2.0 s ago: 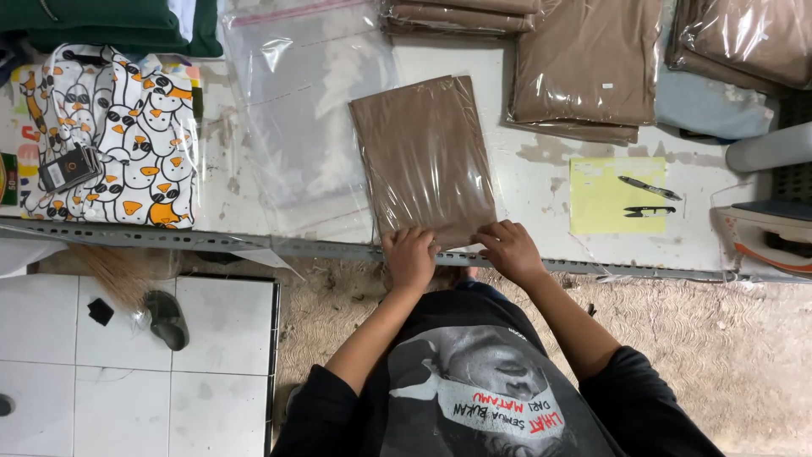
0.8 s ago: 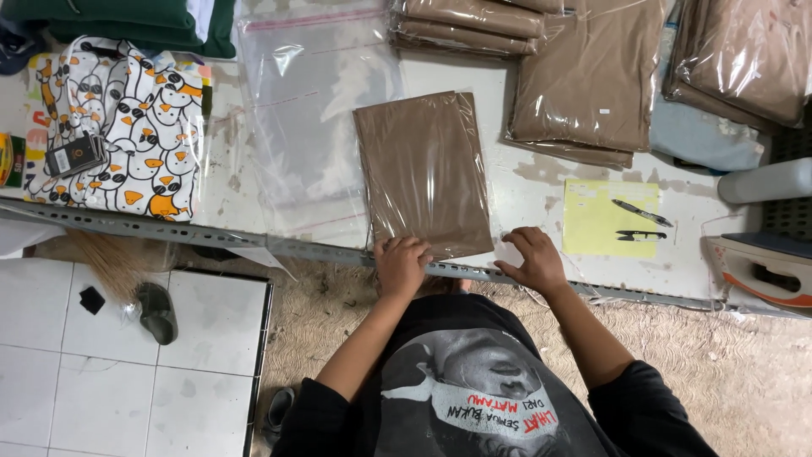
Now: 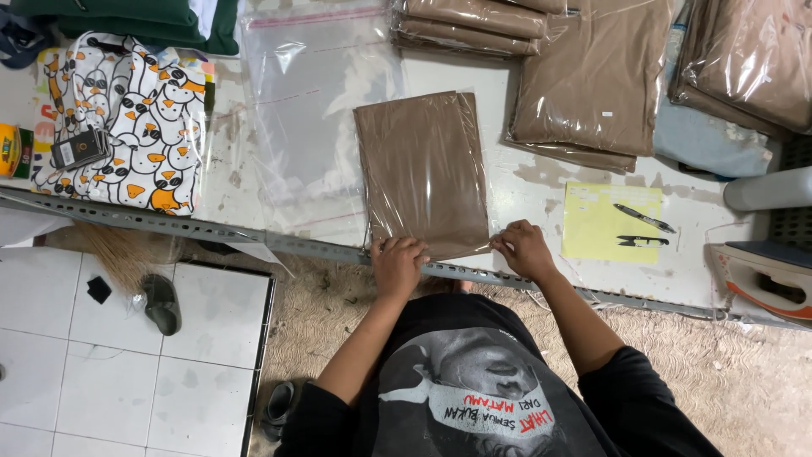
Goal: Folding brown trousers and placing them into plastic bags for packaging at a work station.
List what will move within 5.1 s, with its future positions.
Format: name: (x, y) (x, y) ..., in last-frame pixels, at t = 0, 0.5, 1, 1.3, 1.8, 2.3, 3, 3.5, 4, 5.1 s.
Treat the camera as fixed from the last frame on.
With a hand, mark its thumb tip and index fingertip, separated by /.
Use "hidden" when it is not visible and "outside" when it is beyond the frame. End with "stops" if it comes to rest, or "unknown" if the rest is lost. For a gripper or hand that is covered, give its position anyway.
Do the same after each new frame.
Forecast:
left hand: (429, 255)/(424, 244) (428, 255)/(423, 244) (428, 255)/(425, 245) (429, 255)/(425, 244) (473, 275)/(485, 250) (489, 251)/(491, 240) (490, 248)/(485, 254) (493, 253)/(493, 243) (493, 245)/(486, 248) (494, 252)/(482, 261)
right hand: (494, 243)/(498, 245) (511, 263)/(519, 237) (499, 255)/(507, 254) (498, 255)/(500, 252) (496, 257)/(500, 237) (497, 253)/(499, 250) (500, 250)/(503, 247) (502, 262)/(503, 263) (513, 259)/(512, 264) (507, 251)/(510, 250)

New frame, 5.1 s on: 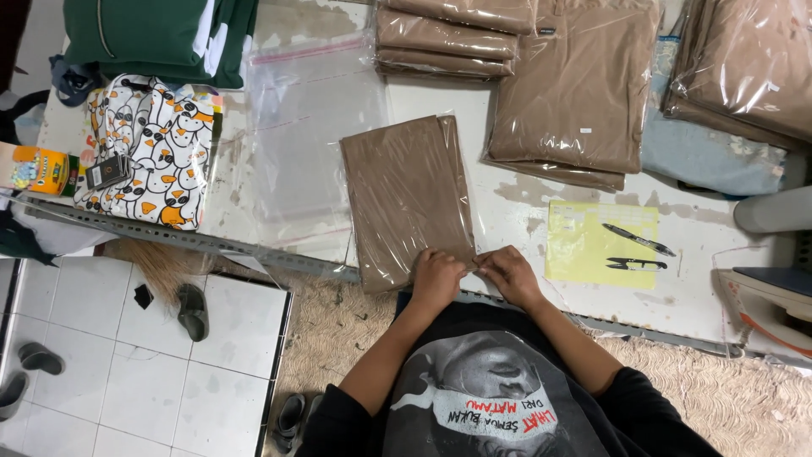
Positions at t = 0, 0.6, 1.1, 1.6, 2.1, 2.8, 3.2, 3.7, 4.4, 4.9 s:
folded brown trousers in clear bag: (407, 202) (407, 202) (408, 199) (407, 199) (406, 199) (398, 201) (401, 199) (390, 205) (413, 196) (424, 195)
left hand: (468, 270)/(457, 279) (466, 264)/(462, 266) (465, 257)/(461, 246) (460, 261)/(441, 217) (411, 300)/(390, 275) (358, 291)/(359, 289) (360, 284)/(346, 277) (364, 283)/(364, 288) (337, 218)/(306, 198) (383, 208)/(376, 177)
right hand: (477, 269)/(481, 269) (480, 259)/(493, 263) (482, 262)/(503, 251) (458, 263)/(450, 232) (461, 261)/(451, 228) (380, 290)/(384, 284) (381, 280)/(381, 275) (366, 297)/(365, 252) (498, 206)/(533, 219) (427, 242)/(461, 212)

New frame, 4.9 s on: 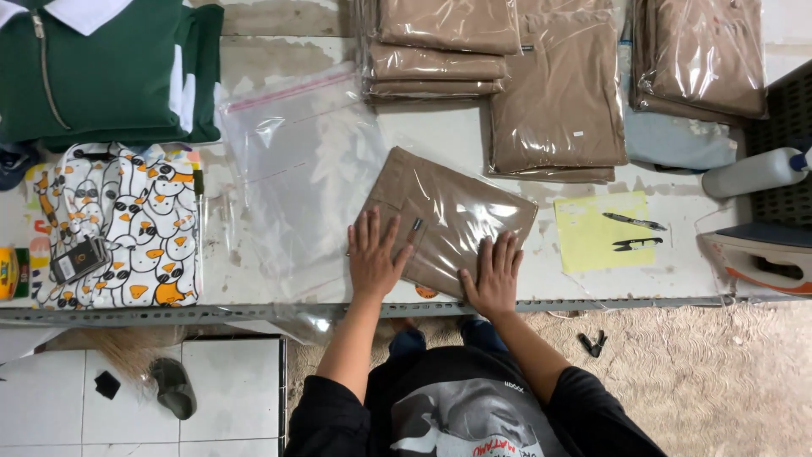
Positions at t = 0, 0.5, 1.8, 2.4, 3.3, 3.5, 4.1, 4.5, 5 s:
folded brown trousers in clear bag: (444, 223) (444, 228) (440, 235) (440, 235) (421, 238) stops
black pen: (634, 221) (634, 221) (634, 221) (630, 218) (656, 258) (636, 247) (611, 245) stops
yellow label sheet: (604, 231) (604, 231) (604, 231) (604, 231) (602, 230) (587, 240) stops
left hand: (411, 245)/(397, 215) (408, 245)/(391, 212) (460, 279)/(445, 248) (505, 302)/(515, 264) (596, 257)/(604, 233) (584, 270)/(587, 244) (572, 269)/(579, 237) stops
right hand: (460, 269)/(488, 234) (474, 273)/(488, 238) (500, 268)/(511, 238) (630, 224)/(634, 206) (665, 232)/(641, 227) (622, 226)/(611, 228) (591, 226)/(590, 231) stops

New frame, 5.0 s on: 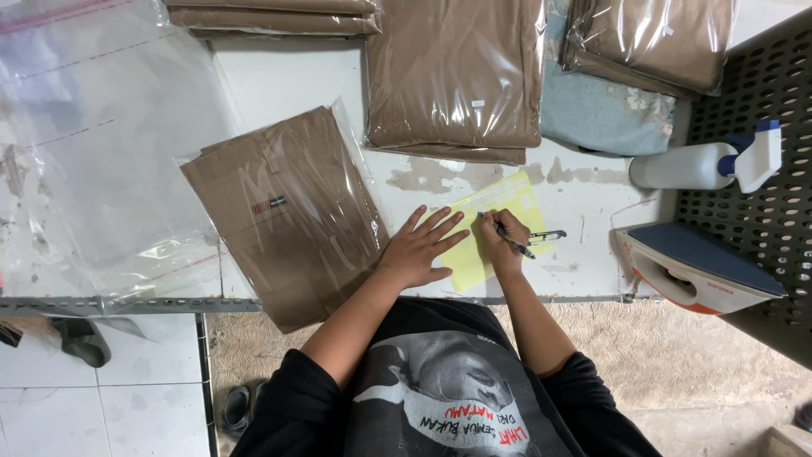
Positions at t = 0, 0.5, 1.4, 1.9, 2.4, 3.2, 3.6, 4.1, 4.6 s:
folded brown trousers in clear bag: (287, 216) (287, 216) (287, 216) (287, 216) (287, 216) (287, 216) (287, 216) (301, 220) (321, 211)
black pen: (507, 236) (508, 235) (511, 236) (558, 205) (551, 193) stops
yellow label sheet: (482, 231) (482, 231) (483, 230) (488, 231) (474, 232) (451, 246) (449, 247) (501, 210) (505, 213)
right hand: (487, 214)/(489, 224) (490, 212)/(490, 221) (491, 213)/(491, 223) (570, 220)/(571, 183) (464, 242)/(476, 221) (448, 264)/(454, 254) (459, 261)/(460, 256) (473, 288)/(476, 279) (343, 284)/(353, 279)

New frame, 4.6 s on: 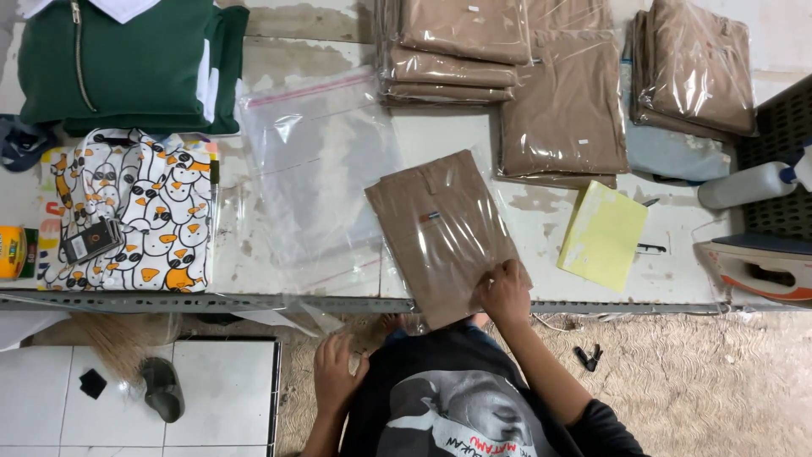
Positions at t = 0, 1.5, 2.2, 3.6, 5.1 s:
folded brown trousers in clear bag: (445, 237) (442, 293) (503, 254) (502, 218) (311, 42)
left hand: (363, 354)/(350, 335) (388, 316)/(395, 314) (466, 284)/(456, 270) (475, 242)/(457, 225) (304, 229)/(272, 209)
right hand: (488, 280)/(492, 279) (502, 304)/(478, 312) (569, 275)/(561, 272) (583, 209)/(572, 198) (388, 208)/(403, 178)

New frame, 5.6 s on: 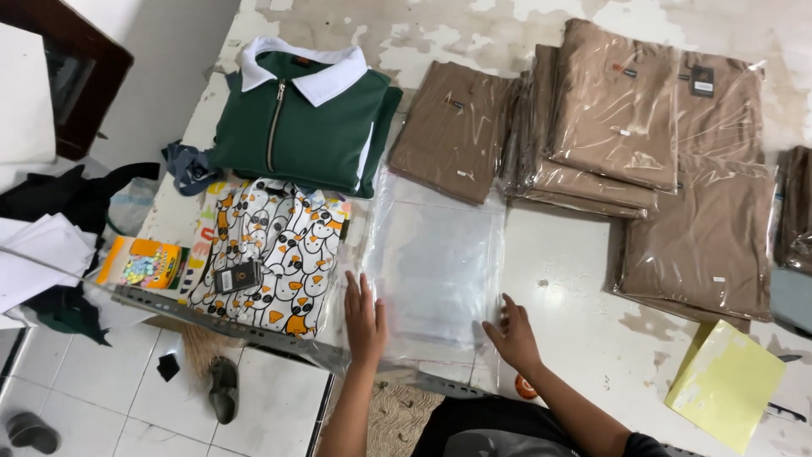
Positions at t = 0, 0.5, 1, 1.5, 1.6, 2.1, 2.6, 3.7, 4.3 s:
left hand: (379, 299)/(365, 273) (474, 293)/(453, 228) (452, 319)/(444, 286) (528, 349)/(515, 308) (575, 362)/(565, 322) outside outside outside outside
right hand: (484, 325)/(504, 298) (459, 317)/(455, 310) (526, 331)/(529, 318) (660, 401)/(676, 383) (677, 405)/(682, 389) outside outside outside outside

